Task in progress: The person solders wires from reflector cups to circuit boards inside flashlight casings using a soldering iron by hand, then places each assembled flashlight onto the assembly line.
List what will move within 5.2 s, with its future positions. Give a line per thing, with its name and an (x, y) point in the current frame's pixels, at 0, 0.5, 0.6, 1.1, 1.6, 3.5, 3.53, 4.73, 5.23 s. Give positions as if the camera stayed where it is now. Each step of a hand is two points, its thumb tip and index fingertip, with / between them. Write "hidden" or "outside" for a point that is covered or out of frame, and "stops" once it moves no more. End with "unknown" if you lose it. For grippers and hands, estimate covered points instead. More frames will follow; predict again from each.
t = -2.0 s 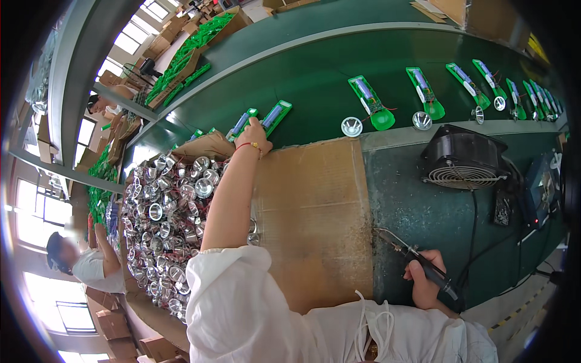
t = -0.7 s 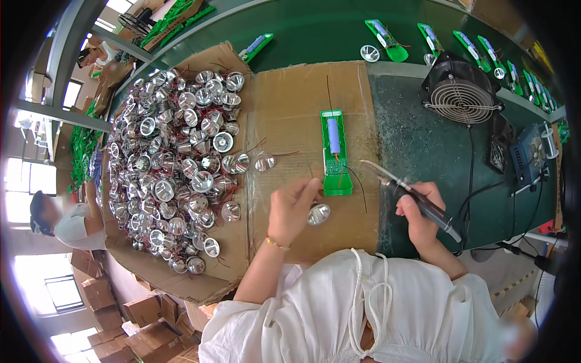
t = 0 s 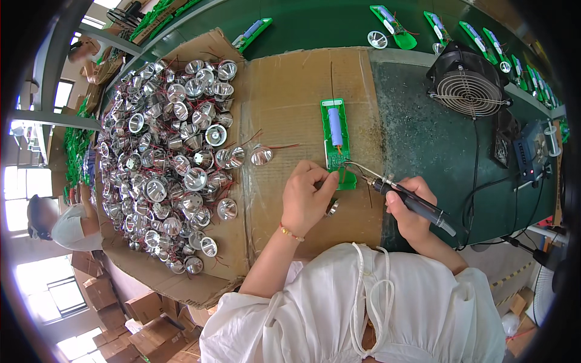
soldering iron: (410, 201) (412, 198) (413, 197) (411, 191) (416, 190) (411, 194) (412, 193) (410, 192) (421, 193)
right hand: (388, 193)/(395, 190) (395, 189)/(400, 186) (395, 190)/(400, 187) (390, 184)/(395, 183) (395, 182)/(400, 181) (388, 186)/(393, 185) (390, 186)/(395, 185) (387, 186)/(392, 185) (402, 184)/(407, 182)

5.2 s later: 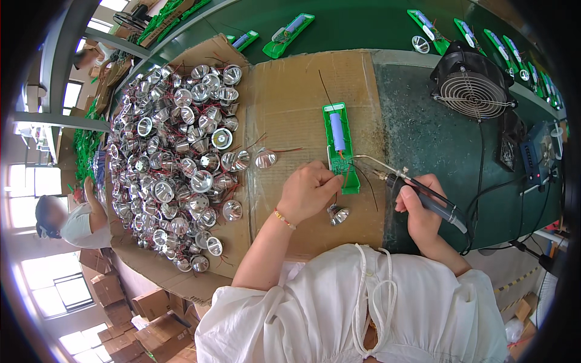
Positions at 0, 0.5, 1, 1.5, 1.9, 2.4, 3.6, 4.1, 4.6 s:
soldering iron: (423, 197) (437, 193) (438, 190) (440, 188) (441, 191) (421, 215) (414, 204) (418, 204) (439, 209)
green flashlight casing with battery: (340, 148) (347, 141) (384, 25) stops
silver reflector cup with wires: (338, 214) (336, 215) (363, 46) stops
green flashlight casing with battery: (289, 34) (289, 34) (289, 34) (314, 86) (344, 152) (344, 152) (346, 152) (346, 151) (340, 12)
silver reflector cup with wires: (265, 159) (265, 159) hidden hidden hidden hidden (329, 210) (330, 210) (335, 37)
left hand: (339, 181)/(335, 194) (334, 183)/(330, 190) (337, 45)/(328, 45) (321, 115)/(307, 95) (284, 152)/(277, 147) (334, 183)/(330, 183) (339, 180)/(334, 182) (338, 180)/(335, 183) (333, 169)/(322, 174)
right hand: (404, 188)/(409, 186) (424, 183)/(427, 182) (422, 178)/(425, 180) (423, 176)/(425, 177) (424, 177)/(426, 178) (397, 208)/(404, 203) (391, 195)/(398, 194) (398, 193)/(402, 192) (422, 195)/(425, 193)

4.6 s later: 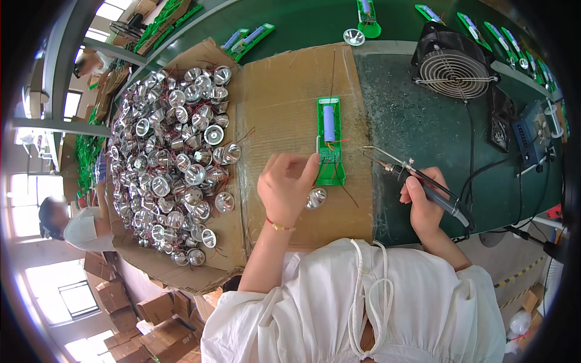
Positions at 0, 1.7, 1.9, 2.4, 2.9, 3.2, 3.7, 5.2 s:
soldering iron: (428, 191) (415, 178) (415, 176) (416, 173) (415, 170) (423, 173) (414, 194) (400, 183)
green flashlight casing with battery: (251, 41) (262, 29) (256, 35) (318, 138) stops
silver reflector cup with wires: (231, 153) hidden hidden hidden hidden (261, 175) (295, 194) (302, 196)
left hand: (318, 157)/(308, 163) (258, 41)/(257, 20) (258, 35)/(254, 18) (246, 123)/(225, 113) (248, 149)/(242, 142) (244, 158)/(243, 157) (299, 166)/(296, 170) (311, 168)/(309, 175)
right hand: (409, 178)/(413, 176) (395, 165)/(395, 163) (398, 163)/(396, 161) (398, 159)/(395, 161) (398, 157)/(396, 160) (405, 163)/(405, 164) (387, 184)/(396, 178) (375, 179)/(383, 177)

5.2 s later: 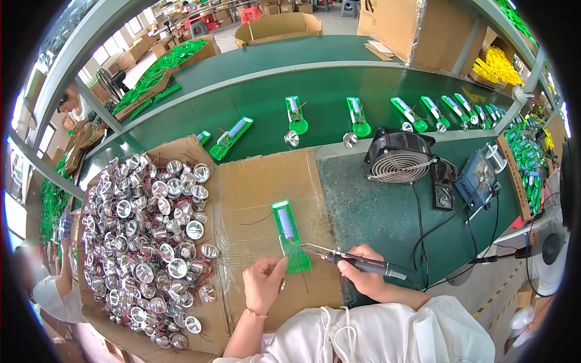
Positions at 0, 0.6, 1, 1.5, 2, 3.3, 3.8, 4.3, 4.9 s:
soldering iron: (361, 263) (368, 265) (365, 265) (365, 264) (371, 262) (361, 258) (381, 259) (388, 258) (391, 257)
green flashlight casing with battery: (290, 236) (290, 236) (290, 236) (290, 235) (290, 235) (291, 235) (290, 235) (296, 248) (280, 166)
left hand: (283, 261)/(281, 267) (286, 261)/(282, 263) (288, 266)/(284, 267) (294, 261)/(289, 264) (293, 260)/(288, 264) (290, 258)/(286, 262) (286, 261)/(281, 257) (284, 269)/(271, 257) (286, 178)/(265, 186)
right hand: (340, 264)/(346, 261) (345, 265)/(351, 260) (343, 265)/(350, 260) (342, 265)/(348, 261) (350, 262)/(355, 256) (340, 257)/(345, 255) (360, 254)/(364, 252) (367, 254)/(371, 252) (371, 253)/(376, 251)

